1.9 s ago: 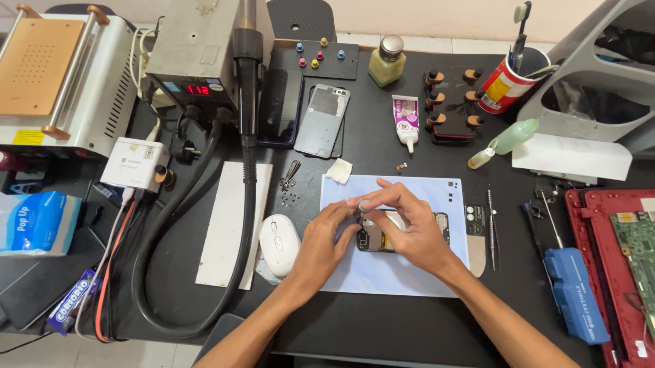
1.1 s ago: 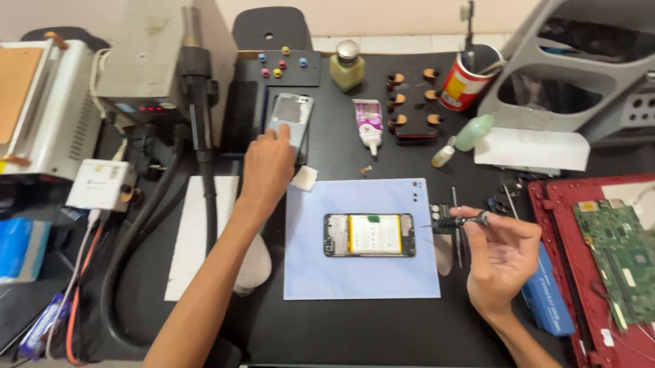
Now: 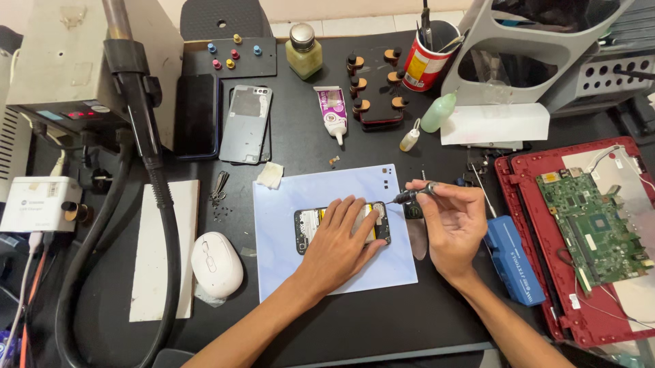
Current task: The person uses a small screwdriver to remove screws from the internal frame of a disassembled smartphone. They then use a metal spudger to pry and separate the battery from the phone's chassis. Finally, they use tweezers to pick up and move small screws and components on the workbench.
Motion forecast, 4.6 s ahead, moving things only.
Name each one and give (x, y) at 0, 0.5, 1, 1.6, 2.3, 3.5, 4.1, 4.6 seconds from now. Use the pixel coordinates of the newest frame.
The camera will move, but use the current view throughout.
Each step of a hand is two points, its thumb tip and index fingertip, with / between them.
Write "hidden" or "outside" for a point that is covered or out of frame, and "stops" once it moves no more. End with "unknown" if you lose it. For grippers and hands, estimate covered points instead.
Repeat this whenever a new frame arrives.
small black precision screwdriver: (407, 195) (404, 194) (398, 197) (397, 192) (394, 192) (388, 191) (391, 193) (390, 199)
left hand: (383, 244)/(374, 212) (382, 244)/(372, 211) (382, 245)/(372, 210) (383, 246)/(367, 208) (387, 255)/(368, 208) stops
right hand: (423, 200)/(440, 191) (417, 198)/(431, 189) (408, 202)/(420, 195) (403, 195)/(416, 187) (393, 191)/(407, 182) (395, 192)/(400, 183) (394, 195)/(400, 187) (391, 198)/(402, 187)

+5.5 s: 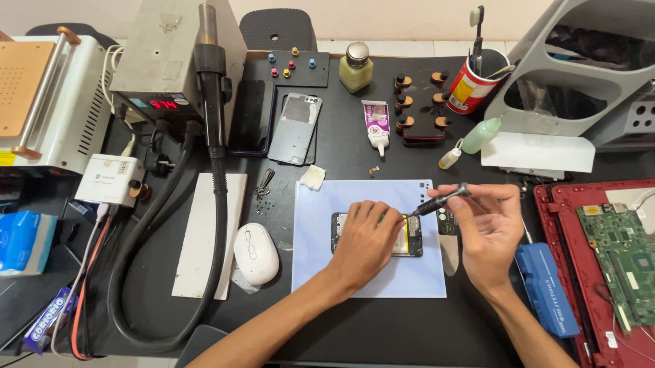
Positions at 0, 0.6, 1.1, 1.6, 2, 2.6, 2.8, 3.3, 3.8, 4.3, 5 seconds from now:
small black precision screwdriver: (434, 203) (395, 217) (367, 241) (365, 242) (364, 244) (363, 246) (360, 252) (353, 242) (352, 245) (351, 245) (356, 243)
left hand: (396, 225)/(394, 218) (290, 153)/(285, 149) (347, 268)/(340, 225) (347, 260)/(341, 224) (347, 259)/(332, 209) (348, 259)/(335, 208) (349, 258)/(340, 219) (350, 257)/(342, 222) (348, 259)/(346, 225) (349, 257)/(349, 232) (354, 258)/(347, 243)
right hand: (457, 201)/(472, 190) (411, 218)/(422, 208) (381, 247)/(386, 238) (379, 248)/(385, 239) (377, 251)/(383, 241) (375, 254)/(378, 244) (367, 260)/(368, 252) (359, 248)/(357, 243) (360, 258)/(362, 251) (363, 253)/(360, 245) (357, 256)/(366, 239)

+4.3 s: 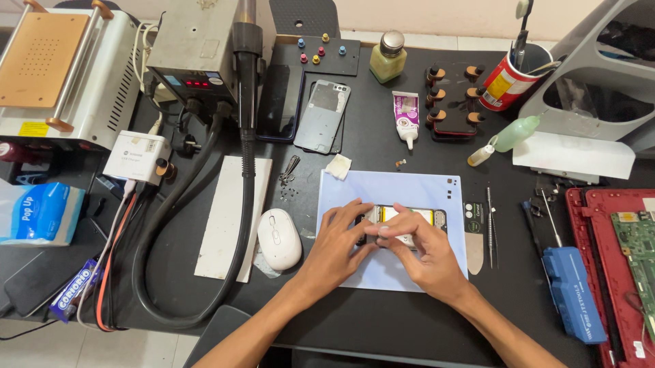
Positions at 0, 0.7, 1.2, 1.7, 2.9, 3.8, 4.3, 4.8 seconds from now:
small black precision screwdriver: (378, 236) (384, 233) (385, 231) (432, 216) (463, 239) stops
left hand: (373, 248)/(375, 223) (379, 249)/(372, 233) (375, 249)/(375, 222) (323, 164)/(328, 152) (443, 255)/(445, 234) (442, 256)/(443, 229) (441, 256)/(438, 204) (441, 256)/(442, 208)
right hand: (388, 245)/(387, 236) (383, 247)/(394, 231) (395, 237)/(398, 227) (447, 218)/(464, 211) (464, 244)/(489, 237) (466, 243)/(477, 238) (459, 249)/(481, 238) (460, 255)/(477, 242)

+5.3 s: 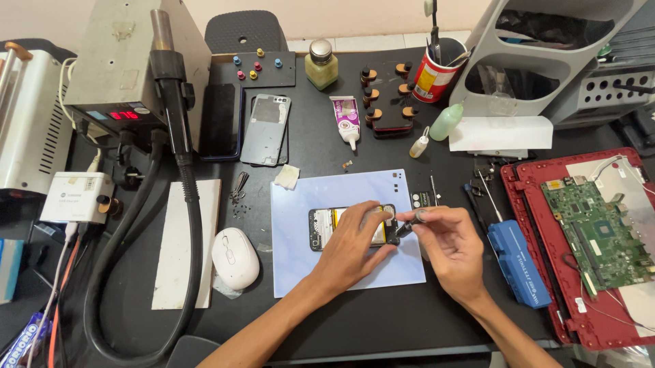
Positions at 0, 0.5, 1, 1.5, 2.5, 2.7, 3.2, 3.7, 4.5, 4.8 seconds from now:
small black precision screwdriver: (406, 227) (421, 209) (390, 203) (294, 135) (279, 129) (271, 129) (276, 131) (268, 130) (321, 137) (381, 193)
left hand: (393, 249)/(387, 214) (318, 186)/(321, 176) (255, 155)/(258, 141) (234, 161)/(242, 134) (256, 154)/(254, 141) (257, 153)/(258, 150) (238, 161)/(242, 137) (252, 152)/(252, 150) (247, 166)/(259, 147) (274, 164)/(285, 148)
right hand: (419, 231)/(425, 218) (440, 211)/(456, 198) (404, 202)/(418, 188) (300, 128)/(313, 121) (288, 123)/(302, 115) (281, 123)/(295, 115) (284, 124)/(296, 115) (278, 124)/(292, 116) (332, 134)/(347, 125) (392, 193)/(405, 181)

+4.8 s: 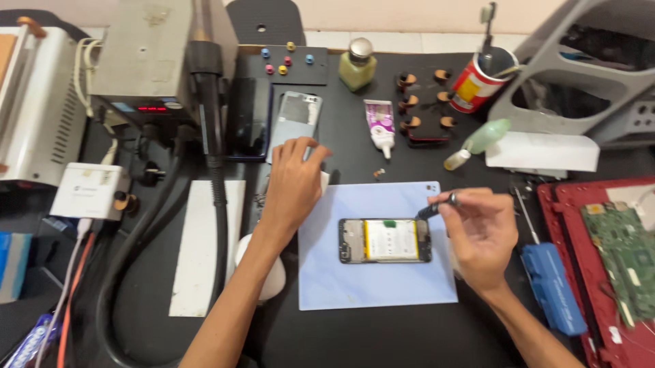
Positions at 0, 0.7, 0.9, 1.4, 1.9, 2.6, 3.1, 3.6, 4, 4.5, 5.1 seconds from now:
small black precision screwdriver: (432, 210) (443, 229) (440, 229) (440, 228) (438, 232) (434, 229) (435, 227) (435, 226) (433, 226) (432, 226) (458, 217)
left hand: (313, 169)/(327, 154) (415, 244)/(421, 227) (414, 244)/(421, 228) (413, 245)/(421, 228) (414, 246)/(422, 228) (416, 247)/(421, 230) (419, 246)/(423, 231) (418, 247)/(423, 230) (417, 246)/(424, 230) (419, 247)/(423, 231) (326, 165)/(319, 163)
right hand: (443, 210)/(461, 200) (449, 234)/(464, 226) (449, 232)/(464, 225) (448, 233)/(461, 224) (445, 236)/(458, 230) (428, 233)/(443, 226) (435, 235)/(449, 225) (441, 238)/(452, 228) (442, 232)/(452, 222) (442, 233)/(448, 222) (473, 215)/(492, 205)

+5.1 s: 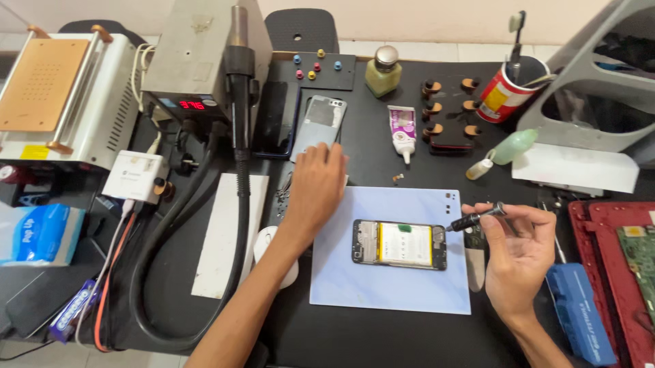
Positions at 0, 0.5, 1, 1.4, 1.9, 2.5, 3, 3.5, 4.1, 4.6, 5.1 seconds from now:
small black precision screwdriver: (471, 220) (472, 220) (519, 237) (517, 229) (515, 237) (512, 246) stops
opened smartphone with exposed battery: (399, 244) (399, 244) (404, 243) (401, 239) (401, 248) (410, 256) (402, 257) (394, 254) (398, 261) (401, 279) (402, 279)
slim silver metal spudger: hidden hidden hidden hidden hidden hidden (539, 87) (541, 248) (494, 259) (496, 254) (493, 248)
left hand: (344, 162)/(338, 159) (317, 158)/(310, 156) (409, 247)/(409, 215) (410, 261)/(426, 211) (409, 263)/(411, 233) (420, 244)/(418, 224) (413, 242)/(415, 224) (402, 238)/(411, 224) (406, 244)/(424, 216) (410, 270)/(440, 246) (412, 267)/(442, 242)
right hand: (486, 218)/(506, 209) (487, 216)/(504, 205) (513, 228)/(517, 215) (512, 227)/(519, 215) (495, 204)/(502, 196) (491, 87)/(512, 49) (576, 109)/(597, 67) (480, 232)/(470, 224) (448, 250)/(452, 243) (452, 242)/(454, 233) (449, 239)/(453, 231)

